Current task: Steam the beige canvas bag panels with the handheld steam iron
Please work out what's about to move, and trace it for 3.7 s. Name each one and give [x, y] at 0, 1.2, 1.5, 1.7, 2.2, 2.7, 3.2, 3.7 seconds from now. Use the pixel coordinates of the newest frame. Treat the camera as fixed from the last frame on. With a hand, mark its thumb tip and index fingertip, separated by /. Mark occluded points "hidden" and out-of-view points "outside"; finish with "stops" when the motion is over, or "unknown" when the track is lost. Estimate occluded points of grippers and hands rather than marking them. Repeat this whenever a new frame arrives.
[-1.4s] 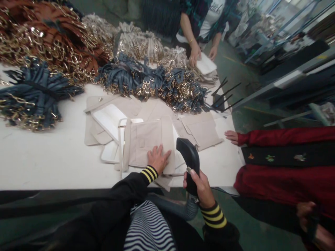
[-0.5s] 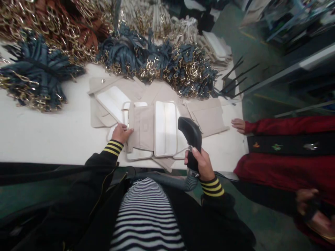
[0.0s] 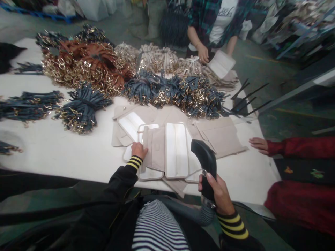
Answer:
black handheld steam iron with hose: [207, 164] [200, 164] [191, 171] [194, 171] [182, 168] [193, 160] [177, 165] [163, 155]
beige canvas bag panel with white-lined flap: [164, 149] [173, 139] [174, 136] [175, 136] [172, 134] [170, 132] [163, 128] [165, 133]
left hand: [147, 149]/[145, 149] [171, 166]/[169, 167] [174, 160]/[170, 161] [176, 158]/[171, 157] [168, 156]/[166, 152] [167, 156]/[164, 151] [166, 158]/[165, 155] [145, 139]/[144, 139]
right hand: [206, 172]/[201, 180] [201, 173]/[200, 180] [195, 182]/[197, 188] [198, 184]/[199, 189] [187, 181]/[188, 182] [194, 171]/[195, 177] [180, 174]/[183, 179] [164, 163]/[168, 166]

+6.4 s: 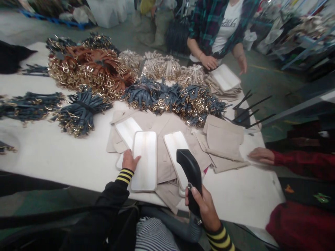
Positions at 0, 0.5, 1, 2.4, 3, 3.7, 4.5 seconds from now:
black handheld steam iron with hose: [192, 173] [184, 172] [204, 178] [133, 175] [132, 170] [137, 171] [145, 172]
beige canvas bag panel with white-lined flap: [151, 160] [148, 157] [124, 166] [123, 167] [117, 166] [113, 171] [132, 165]
left hand: [139, 156]/[133, 150] [153, 167]/[149, 155] [123, 151]/[129, 146] [121, 168]/[123, 166] [122, 167]/[123, 166] [123, 170]/[125, 166] [131, 169]/[131, 171]
right hand: [192, 187]/[187, 193] [184, 185]/[181, 191] [205, 198]/[195, 200] [133, 187]/[139, 187] [131, 174]/[138, 176] [134, 181]/[140, 183] [142, 184]/[147, 188]

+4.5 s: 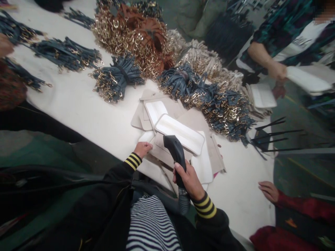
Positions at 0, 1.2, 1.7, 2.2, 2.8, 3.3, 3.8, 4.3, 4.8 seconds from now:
black handheld steam iron with hose: [177, 153] [166, 148] [170, 151] [163, 155] [189, 175] [197, 178] [211, 180] [212, 165] [237, 179]
beige canvas bag panel with white-lined flap: [173, 143] [173, 144] [174, 144] [173, 143] [173, 143] [173, 142] [173, 142] [175, 142] [230, 83]
left hand: [152, 146]/[152, 148] [147, 143]/[147, 142] [152, 150]/[150, 147] [149, 144]/[148, 146] [154, 148]/[149, 149] unknown
right hand: [175, 163]/[175, 168] [165, 157]/[167, 161] [166, 160]/[168, 163] [164, 166]/[166, 167] [190, 190]/[190, 193] [196, 192]/[192, 195] [210, 194]/[204, 199] [211, 171]/[206, 177] [235, 187]/[223, 186]

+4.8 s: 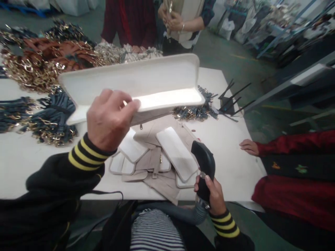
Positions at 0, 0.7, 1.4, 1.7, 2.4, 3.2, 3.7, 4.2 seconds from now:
black handheld steam iron with hose: [206, 165] [188, 171] [137, 173] [137, 162] [149, 152] [175, 150] [178, 143] [194, 161]
beige canvas bag panel with white-lined flap: [135, 92] [156, 156] [154, 158] [151, 162] [146, 164] [148, 166] [148, 163] [144, 162]
left hand: [133, 109]/[137, 107] [136, 168]/[137, 162] [127, 168]/[126, 159] [122, 168]/[122, 162] [139, 133]/[137, 134] [132, 137]/[128, 138] [130, 136]/[127, 138] [124, 137]/[122, 137]
right hand: [205, 175]/[198, 177] [188, 183]/[186, 189] [138, 184]/[143, 182] [136, 173]/[142, 175] [147, 161]/[151, 164] [175, 152]/[178, 158] [173, 147]/[174, 153] [194, 167]/[193, 174]

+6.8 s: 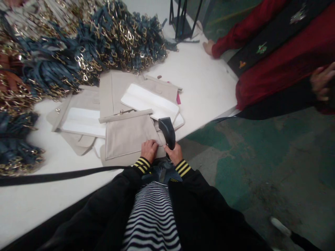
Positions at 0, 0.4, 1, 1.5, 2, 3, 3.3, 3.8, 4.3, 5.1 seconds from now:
black handheld steam iron with hose: [169, 132] [167, 133] [167, 133] [167, 132] [167, 132] [172, 153] [169, 154] [186, 142] [198, 132] [182, 113]
beige canvas bag panel with white-lined flap: [130, 137] [128, 137] [129, 137] [127, 136] [128, 137] [132, 138] [132, 140] [131, 144] [183, 71] [186, 71]
beige canvas bag panel with white-lined flap: [153, 98] [153, 98] [153, 98] [153, 98] [153, 98] [153, 98] [153, 98] [153, 98] [153, 98] [159, 131]
left hand: [158, 146]/[157, 146] [158, 146]/[158, 147] [158, 146]/[160, 148] [158, 146]/[159, 147] [157, 145]/[154, 147] [148, 140]/[149, 141] [148, 141]/[149, 141] [130, 122]/[132, 120] [150, 67]/[149, 64] [152, 135]/[154, 131]
right hand: [164, 145]/[167, 146] [163, 145]/[166, 146] [163, 145]/[166, 146] [164, 145]/[166, 145] [163, 145]/[166, 145] [173, 166]/[175, 163] [172, 165]/[175, 163] [182, 158]/[181, 155] [196, 145]/[195, 148] [184, 123]/[183, 127]

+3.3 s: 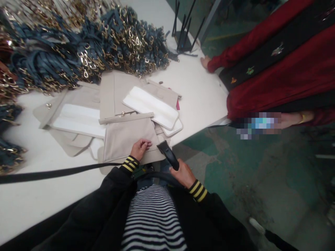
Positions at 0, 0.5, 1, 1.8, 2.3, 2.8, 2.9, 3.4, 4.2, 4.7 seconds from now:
black handheld steam iron with hose: [169, 155] [186, 145] [199, 135] [188, 117] [166, 118] [160, 119] [158, 118] [153, 116] [197, 124] [189, 129]
beige canvas bag panel with white-lined flap: [129, 141] [129, 145] [184, 79] [187, 79] stops
beige canvas bag panel with white-lined flap: [154, 104] [154, 104] [154, 104] [161, 133] [156, 133] [156, 130] [154, 130] [153, 130] [153, 126] [153, 129]
left hand: [149, 142]/[149, 143] [133, 123]/[135, 120] [159, 72]/[158, 69] [154, 137]/[156, 133] [138, 125]/[135, 115] [132, 127]/[132, 126] [131, 128]/[131, 128] [130, 130]/[130, 131] [125, 128]/[125, 128] [126, 128]/[125, 128]
right hand: [172, 166]/[175, 165] [183, 160]/[181, 157] [198, 147]/[196, 150] [190, 127]/[187, 131] [165, 124]/[168, 125] [161, 123]/[163, 123] [157, 123]/[159, 123] [153, 120]/[156, 119] [194, 127]/[196, 130] [189, 132]/[190, 131]

